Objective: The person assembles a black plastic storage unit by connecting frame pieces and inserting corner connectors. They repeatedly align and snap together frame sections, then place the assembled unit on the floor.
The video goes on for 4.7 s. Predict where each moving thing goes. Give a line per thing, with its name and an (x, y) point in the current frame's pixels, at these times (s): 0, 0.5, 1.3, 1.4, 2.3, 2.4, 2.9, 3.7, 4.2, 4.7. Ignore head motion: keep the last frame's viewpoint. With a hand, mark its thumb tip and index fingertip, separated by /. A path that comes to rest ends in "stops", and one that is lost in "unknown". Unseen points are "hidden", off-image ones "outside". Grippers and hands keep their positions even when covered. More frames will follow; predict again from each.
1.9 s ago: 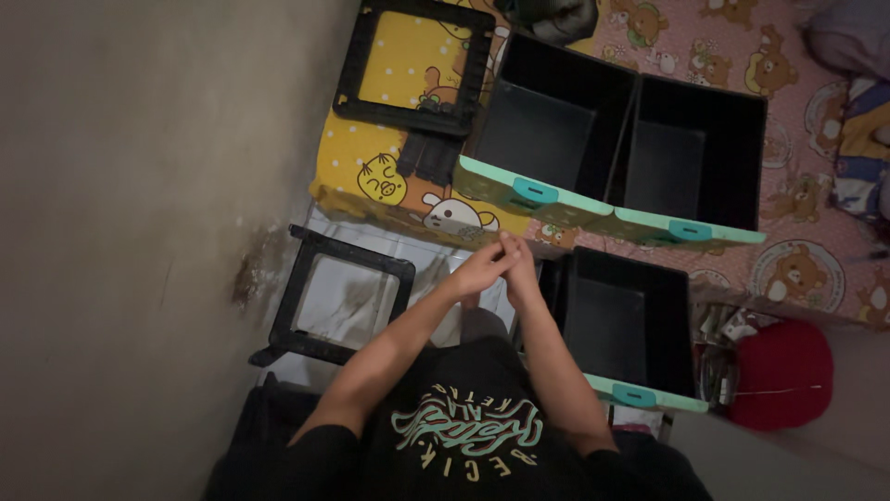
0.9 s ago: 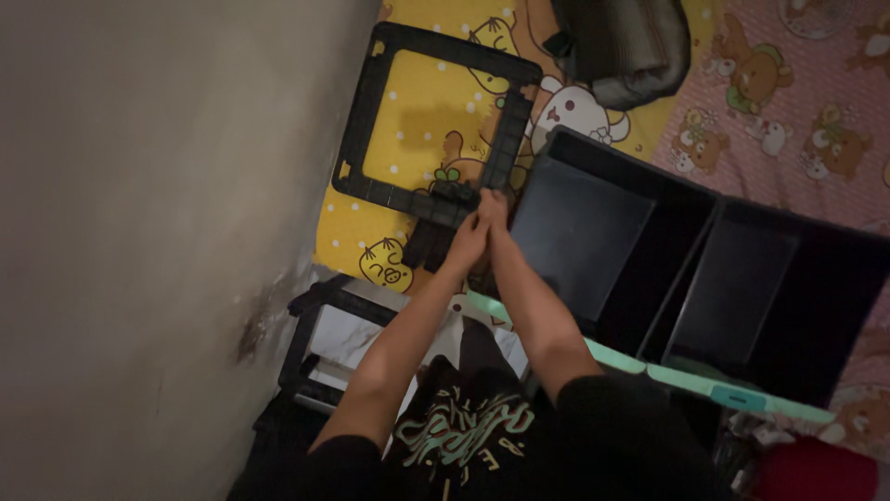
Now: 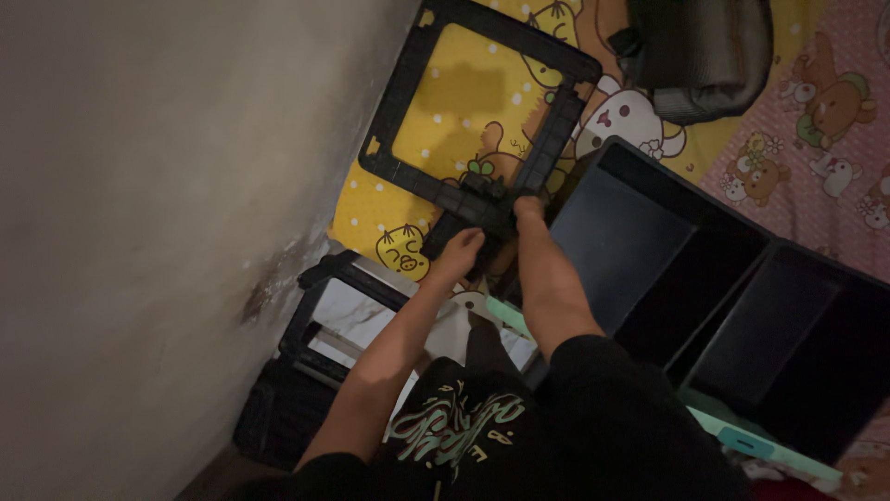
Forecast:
left hand: (480, 235)/(480, 231) (468, 259)/(468, 255) (342, 384)/(359, 357) (325, 428)/(334, 398) (349, 496)/(345, 494) (357, 482)/(355, 478) (372, 470)/(370, 462) (355, 477)/(368, 467) (348, 498)/(355, 478) outside
right hand: (520, 190)/(536, 191) (522, 200)/(539, 194) (345, 372)/(340, 360) (330, 411)/(329, 397) outside/(366, 455) (373, 500)/(351, 461) (366, 484)/(353, 461) (370, 495)/(349, 463) outside (341, 495)/(334, 486)

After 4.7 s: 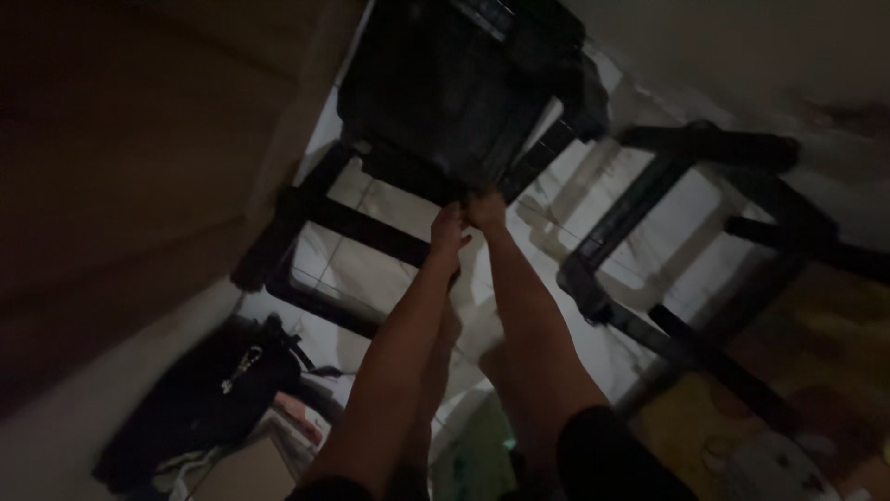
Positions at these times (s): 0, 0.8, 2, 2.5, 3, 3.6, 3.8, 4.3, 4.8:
black plastic frame with corner posts: (695, 257) (695, 257) (695, 257) (749, 252) (757, 247) (756, 255) (769, 253) (808, 278) outside
black plastic connector post: hidden (494, 168) (505, 259) (511, 261) (557, 270) (600, 278) (611, 284) (658, 297) (887, 417)
left hand: (458, 205)/(463, 206) (454, 193)/(452, 191) (524, 267)/(514, 266) (531, 272)/(520, 272) (576, 289)/(580, 253) (617, 303)/(635, 271) (630, 309)/(648, 271) (672, 334)/(701, 289) outside
right hand: (465, 190)/(469, 174) (482, 182)/(502, 161) (624, 249)/(632, 248) (619, 219)/(627, 229) (632, 221)/(650, 226) (628, 227)/(639, 236) (640, 226)/(647, 234) (696, 230)/(680, 239) outside

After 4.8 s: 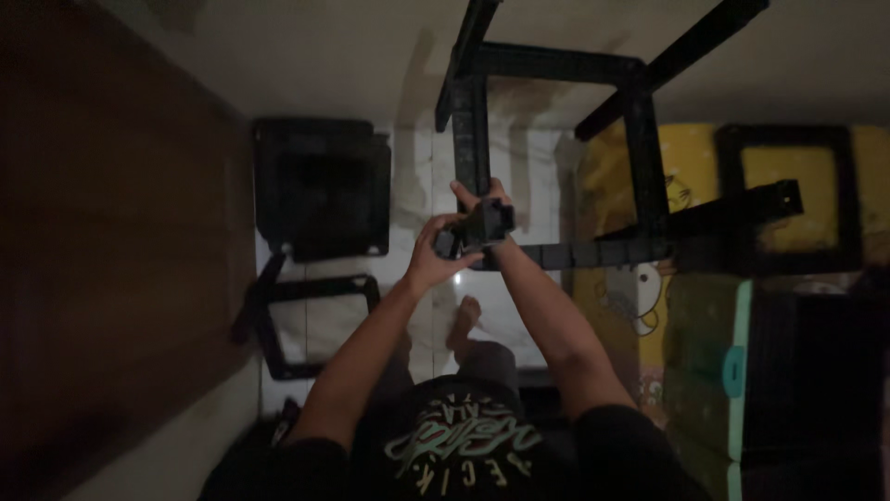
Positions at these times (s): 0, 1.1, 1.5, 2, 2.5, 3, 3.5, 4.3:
black plastic frame with corner posts: (559, 156) (805, 36) (790, 37) (791, 39) (806, 28) (795, 28) (779, 39) (739, 42)
black plastic connector post: (446, 242) (535, 215) (576, 160) (553, 157) (568, 178) (556, 186) (571, 159) (553, 164)
left hand: (478, 257)/(462, 222) (579, 206)/(570, 148) (621, 178)/(621, 112) (622, 182)/(623, 108) (600, 177)/(616, 132) (608, 189)/(603, 103) (621, 191)/(612, 106) (606, 186)/(607, 96)
right hand: (452, 196)/(479, 181) outside/(640, 15) (643, 5)/(662, 41) outside/(666, 48) outside/(688, 36) outside/(671, 39) outside/(666, 40) outside/(651, 54)

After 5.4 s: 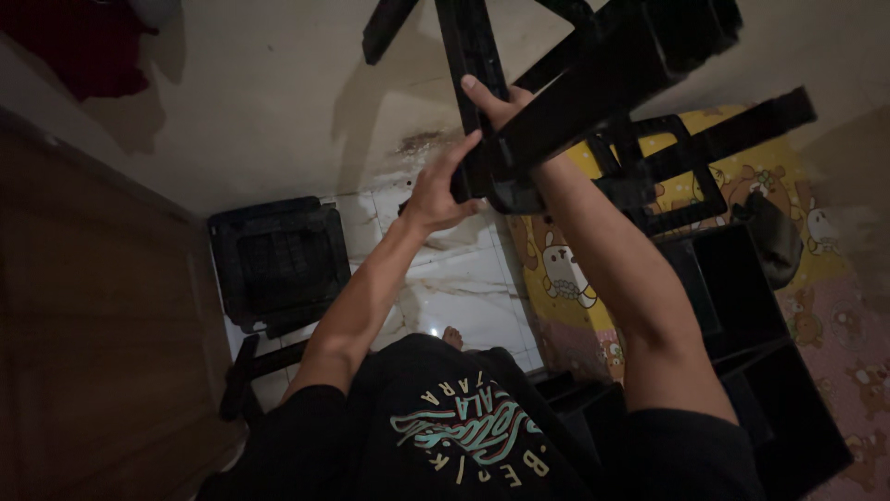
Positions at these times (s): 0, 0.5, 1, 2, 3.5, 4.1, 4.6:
black plastic frame with corner posts: (545, 90) (544, 93) (538, 98) (543, 110) (452, 196) (405, 219) (394, 232)
black plastic connector post: (445, 191) (441, 186) (429, 180) (432, 184) (359, 276) (352, 292) (350, 297)
left hand: (490, 208)/(476, 132) (481, 204)/(464, 128) (475, 192)/(434, 102) (465, 193)/(452, 121) (377, 289)/(371, 278) (363, 306)/(353, 298) (363, 309)/(353, 303)
right hand: (465, 82)/(493, 101) (467, 84)/(483, 111) (452, 83)/(460, 99) (449, 95)/(465, 111) (371, 260)/(402, 233) (361, 276)/(375, 248) (353, 279)/(373, 257)

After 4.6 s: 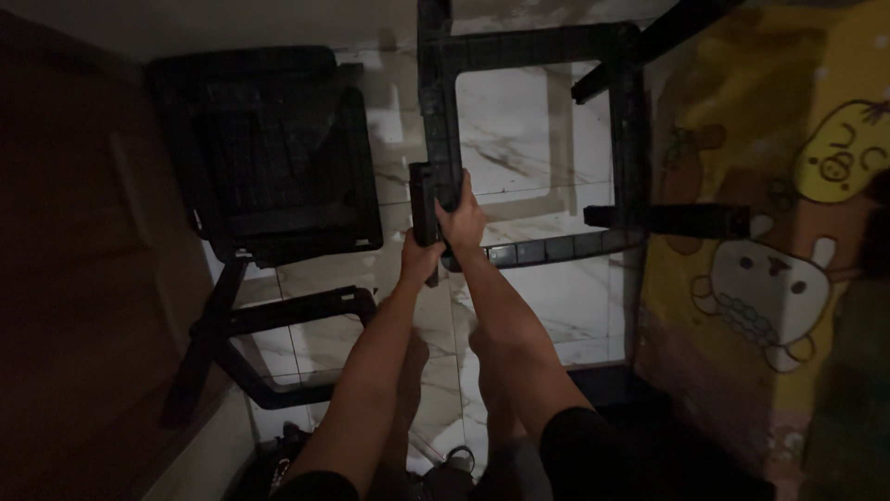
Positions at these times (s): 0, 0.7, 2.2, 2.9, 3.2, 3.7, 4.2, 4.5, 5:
black plastic connector post: (424, 220) (421, 211) (470, 249) (450, 284) (453, 276) (461, 269) (446, 267) (451, 271) (444, 294)
left hand: (440, 244)/(426, 229) (440, 238)/(423, 221) (444, 224)/(434, 219) (433, 255)/(438, 244) (434, 252)/(436, 241) (432, 248)/(441, 246) (430, 253)/(437, 243) (440, 279)/(439, 264) (441, 352)/(420, 310)
right hand: (433, 198)/(469, 167) (441, 193)/(467, 162) (490, 202)/(471, 216) (435, 279)/(444, 256) (452, 260)/(441, 264) (452, 241)/(447, 242) (440, 282)/(453, 242) (447, 296)/(445, 272) (442, 318)/(441, 298)

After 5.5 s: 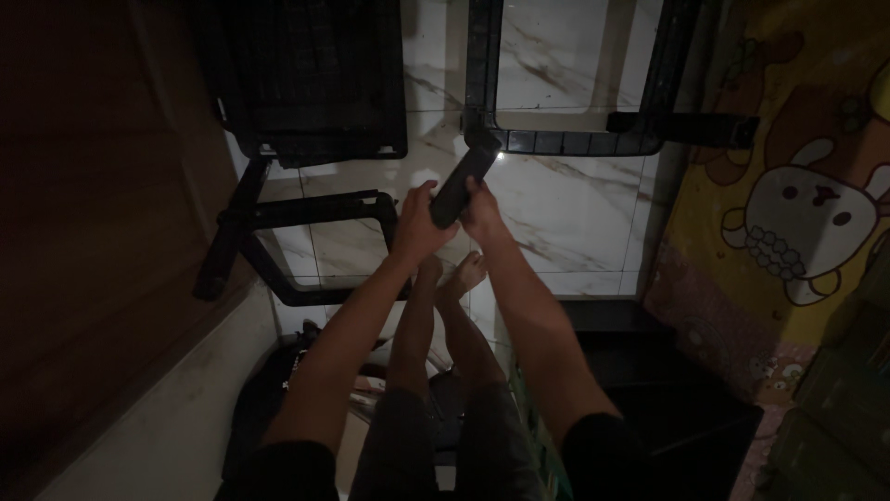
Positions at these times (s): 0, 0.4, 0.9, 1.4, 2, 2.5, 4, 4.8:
black plastic connector post: (463, 181) (471, 177) (484, 144) (490, 133) (489, 128) (483, 127) (506, 144) (506, 147)
left hand: (456, 227)/(432, 182) (482, 197)/(469, 152) (507, 167)/(474, 145) (502, 168)/(488, 154) (499, 144)/(493, 97) (487, 139)/(478, 100) (474, 113)/(484, 116) (486, 107)/(491, 104)
right hand: (471, 175)/(462, 172) (485, 146)/(466, 152) (479, 149)/(495, 117) (478, 160)/(491, 113) (511, 123)/(503, 106) (493, 123)/(470, 114) (511, 99)/(484, 117) (494, 108)/(483, 132)

